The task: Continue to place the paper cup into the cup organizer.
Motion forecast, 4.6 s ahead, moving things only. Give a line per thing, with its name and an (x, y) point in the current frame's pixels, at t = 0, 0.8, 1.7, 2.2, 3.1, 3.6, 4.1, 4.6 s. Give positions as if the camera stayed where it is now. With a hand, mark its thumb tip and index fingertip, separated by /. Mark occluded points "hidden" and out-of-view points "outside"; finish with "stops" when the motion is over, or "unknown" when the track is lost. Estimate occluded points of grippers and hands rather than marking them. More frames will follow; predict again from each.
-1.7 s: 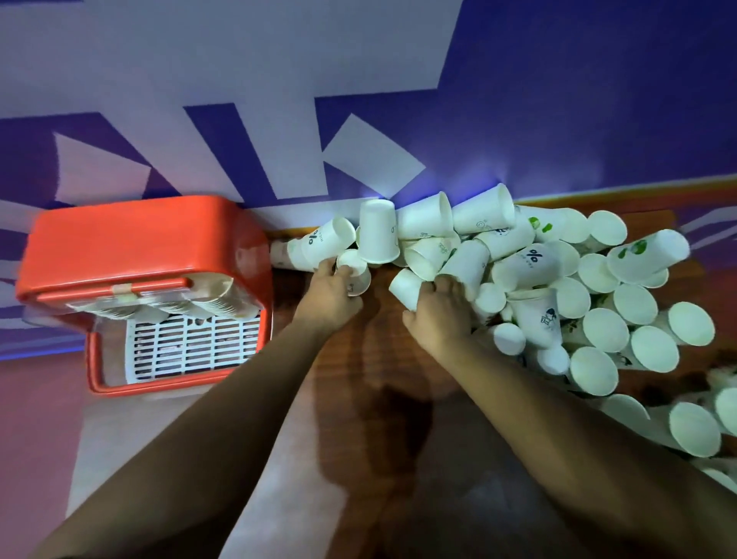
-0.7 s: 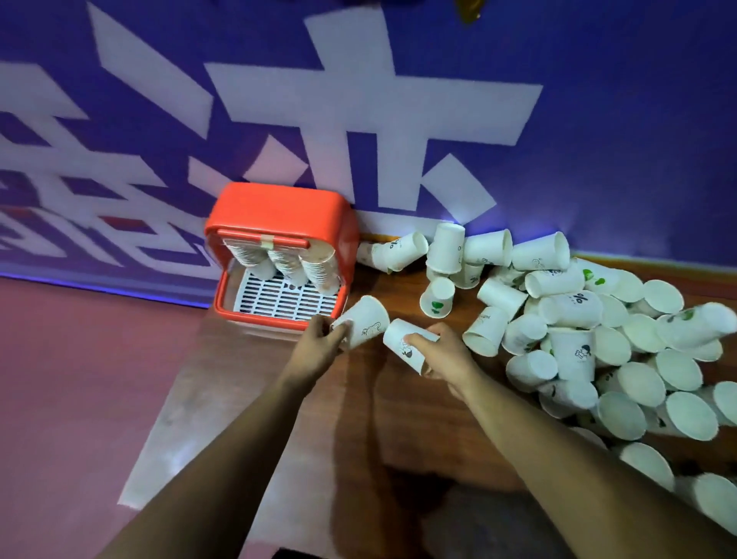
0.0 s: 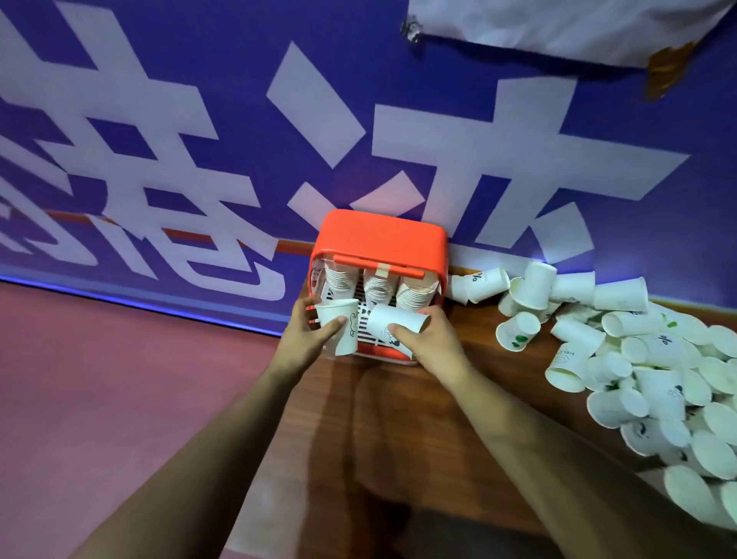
white paper cup with dark logo: (394, 324) (384, 314) (331, 317) stops
paper cup with green leaves: (518, 331) (518, 331) (518, 331) (518, 331) (518, 331) (521, 353) (478, 361) (409, 365)
paper cup with HELLO print: (569, 367) (569, 367) (569, 367) (569, 367) (558, 365) (545, 378) (519, 387) (448, 362)
left hand: (343, 320)/(325, 303) (338, 328)/(328, 298) (318, 313)/(320, 304) (313, 314)/(311, 306) (524, 338)/(514, 316) (532, 359)/(522, 340) (484, 372)/(466, 354) (419, 367)/(403, 340)
right hand: (390, 326)/(413, 313) (379, 320)/(408, 306) (330, 336)/(343, 298) (341, 332)/(352, 304) (562, 366)/(577, 351) (553, 389)/(566, 376) (526, 379)/(543, 369) (454, 352)/(457, 354)

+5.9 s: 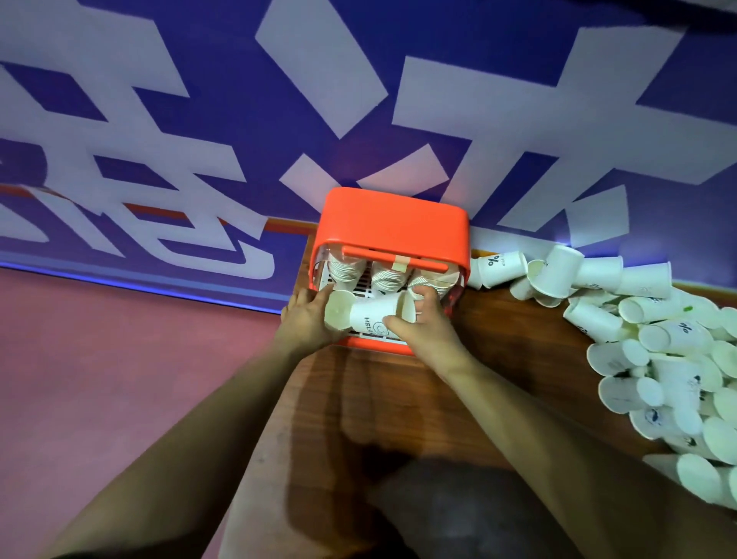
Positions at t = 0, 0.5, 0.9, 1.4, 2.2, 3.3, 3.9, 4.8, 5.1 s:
paper cup with HELLO print: (380, 313) (342, 305) (342, 309) (336, 310) (336, 310) (336, 310) (336, 310) (336, 310) hidden
paper cup with percent logo: (502, 269) (502, 269) (502, 269) (502, 269) (502, 269) (518, 272) (494, 327) (274, 313) (277, 312)
white paper cup: (558, 271) (558, 271) (558, 271) (558, 271) (558, 271) (572, 278) (559, 342) (349, 297) (333, 309)
left hand: (350, 334)/(330, 285) (319, 303)/(322, 289) (328, 327)/(326, 295) (320, 321)/(313, 301) (518, 345)/(509, 324) (534, 286)/(517, 257) (506, 336)/(482, 307) (276, 332)/(278, 307) (278, 328)/(279, 306)
right hand: (385, 317)/(407, 291) (334, 325)/(347, 278) (339, 332)/(349, 289) (343, 334)/(364, 298) (585, 339)/(597, 324) (560, 295)/(575, 294) (561, 354)/(572, 340) (337, 323)/(357, 276) (324, 327)/(342, 283)

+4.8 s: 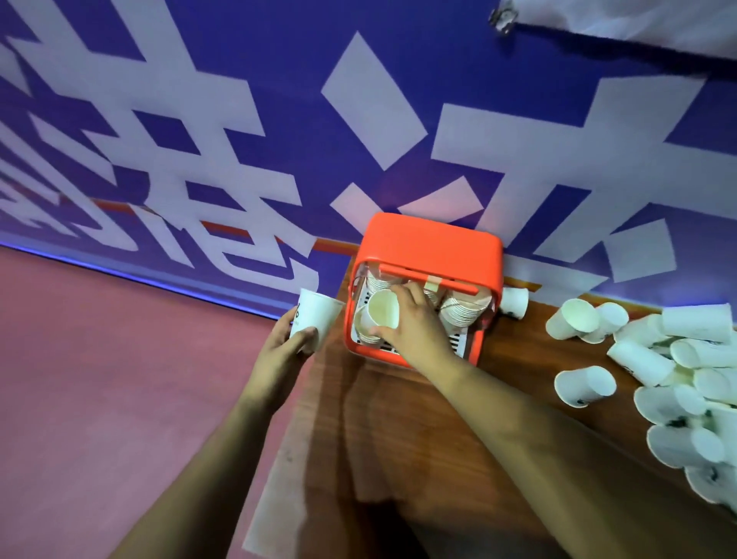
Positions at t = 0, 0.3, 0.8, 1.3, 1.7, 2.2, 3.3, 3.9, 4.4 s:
paper cup with percent logo: (314, 319) (317, 319) (375, 305) (373, 312) (370, 321) (370, 321) (370, 321) (370, 321) hidden
white paper cup: (382, 310) (367, 321) hidden hidden hidden hidden hidden hidden hidden
paper cup with black cartoon: (585, 385) (585, 385) (585, 385) (585, 385) (585, 385) (568, 384) (506, 372) (450, 346) (365, 307)
white paper cup: (572, 318) (572, 318) (572, 318) (572, 318) (572, 318) (572, 318) (573, 317) (560, 335) (467, 342)
left hand: (315, 335)/(318, 314) (317, 332)/(319, 313) (365, 321)/(361, 294) (364, 322)/(361, 294) (359, 331)/(352, 307) (441, 370)/(439, 365) (541, 381)/(522, 355) (480, 353)/(456, 329) (393, 320)/(359, 286)
right hand: (369, 333)/(392, 292) (357, 336)/(377, 298) (372, 311)/(383, 288) (369, 330)/(382, 294) (376, 336)/(395, 305) (549, 390)/(574, 369) (582, 336)/(583, 321) (571, 347)/(572, 345) (462, 355)/(496, 320)

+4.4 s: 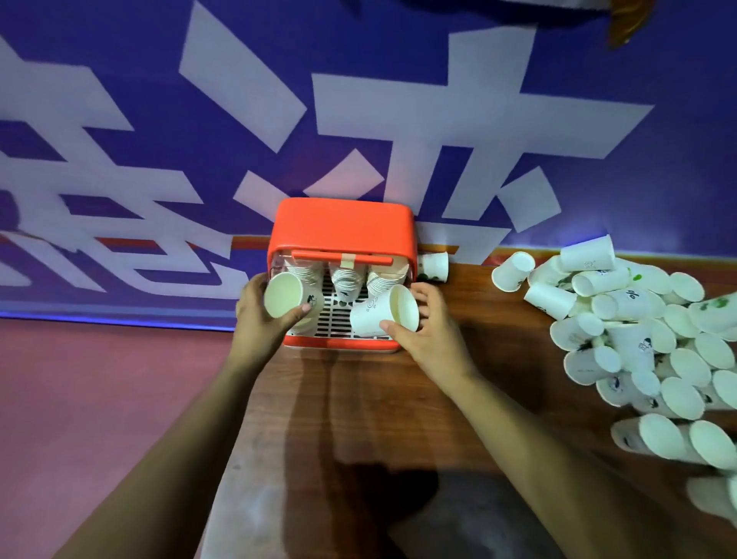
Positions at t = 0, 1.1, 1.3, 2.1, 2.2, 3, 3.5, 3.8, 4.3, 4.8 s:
white paper cup: (386, 311) (294, 307) stops
paper cup with percent logo: (512, 271) (512, 271) (512, 271) (512, 271) (512, 271) (514, 266) (516, 278) (532, 277) (473, 302) (507, 316)
paper cup with green leaves: (433, 266) (433, 266) (433, 266) (433, 266) (433, 266) (448, 265) (453, 287) (476, 292) (455, 328) (385, 345)
left hand: (310, 304)/(273, 277) (271, 302)/(282, 299) (281, 312)/(285, 298) (329, 343)/(326, 335) (371, 349)/(368, 339) (440, 287)/(438, 246) (459, 303)/(438, 275) (491, 302)/(453, 267) (468, 340)/(443, 298) (395, 357)/(374, 322)
right hand: (380, 324)/(408, 285) (286, 328)/(304, 285) (293, 330)/(305, 290) (421, 329)/(428, 304) (462, 326)/(470, 304) (508, 279)/(519, 262) (521, 279)/(532, 251) (548, 282)/(546, 274) (501, 301)/(487, 305) (505, 328)/(545, 312)

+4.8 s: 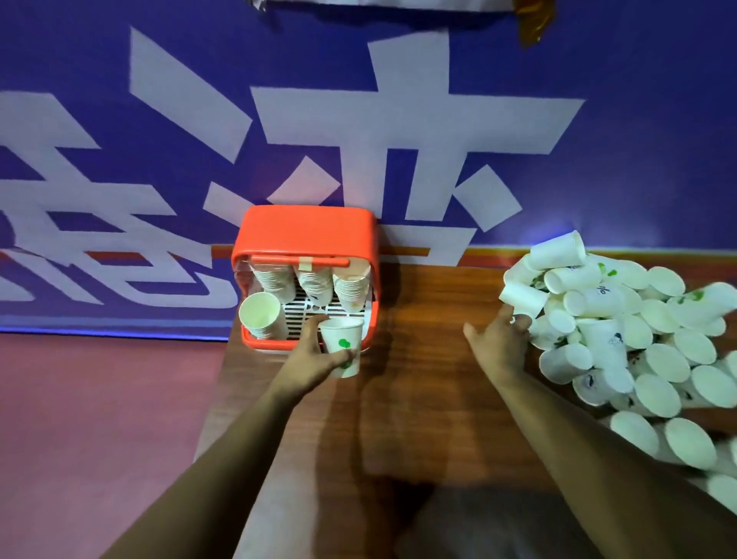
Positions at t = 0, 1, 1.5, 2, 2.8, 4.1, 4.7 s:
paper cup with percent logo: (460, 314) (522, 335) (493, 323) (407, 331) (316, 313) (262, 313) (262, 313)
paper cup with green leaves: (342, 345) (419, 334) (375, 350) (319, 322) (254, 303) hidden hidden
left hand: (351, 357)/(333, 323) (431, 341)/(409, 313) (385, 357)/(366, 328) (331, 335)/(313, 301) (260, 325)/(245, 284) (239, 316)/(236, 298) (465, 342)/(464, 327)
right hand: (467, 327)/(507, 310) (502, 341)/(521, 335) (492, 316)/(526, 317) (400, 330)/(433, 299) (300, 326)/(328, 289) (294, 332)/(307, 306) (563, 376)/(590, 360)

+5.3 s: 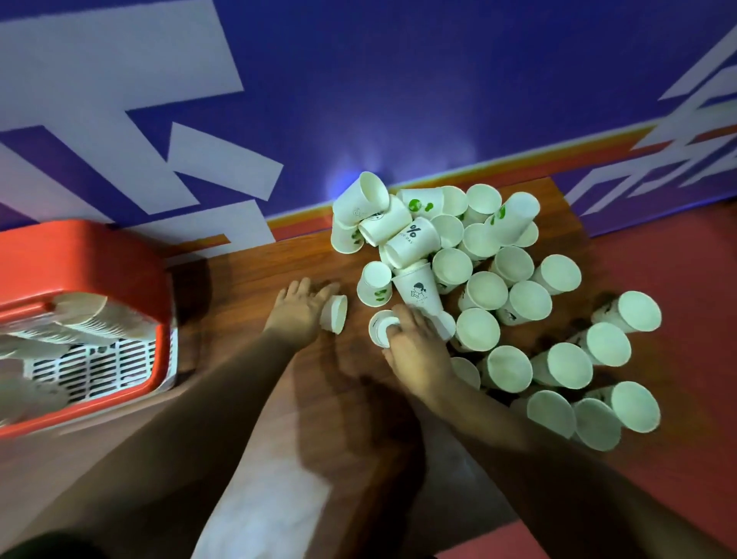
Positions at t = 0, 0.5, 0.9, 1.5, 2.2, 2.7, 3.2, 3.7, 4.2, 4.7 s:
paper cup with small dark pattern: (333, 313) (260, 327) (50, 410) outside outside hidden hidden hidden hidden hidden
white paper cup with faint print: (386, 330) (343, 305) (147, 374) (20, 407) outside outside outside outside stops
left hand: (321, 318)/(334, 280) (275, 333)/(233, 301) (63, 423)/(24, 376) outside outside outside outside outside (58, 460)/(58, 442) (414, 403)/(390, 372)
right hand: (393, 358)/(399, 343) (360, 309)/(349, 287) (101, 398)/(154, 359) outside/(4, 391) outside outside outside outside/(25, 364) (263, 400)/(297, 355) (517, 414)/(539, 373)

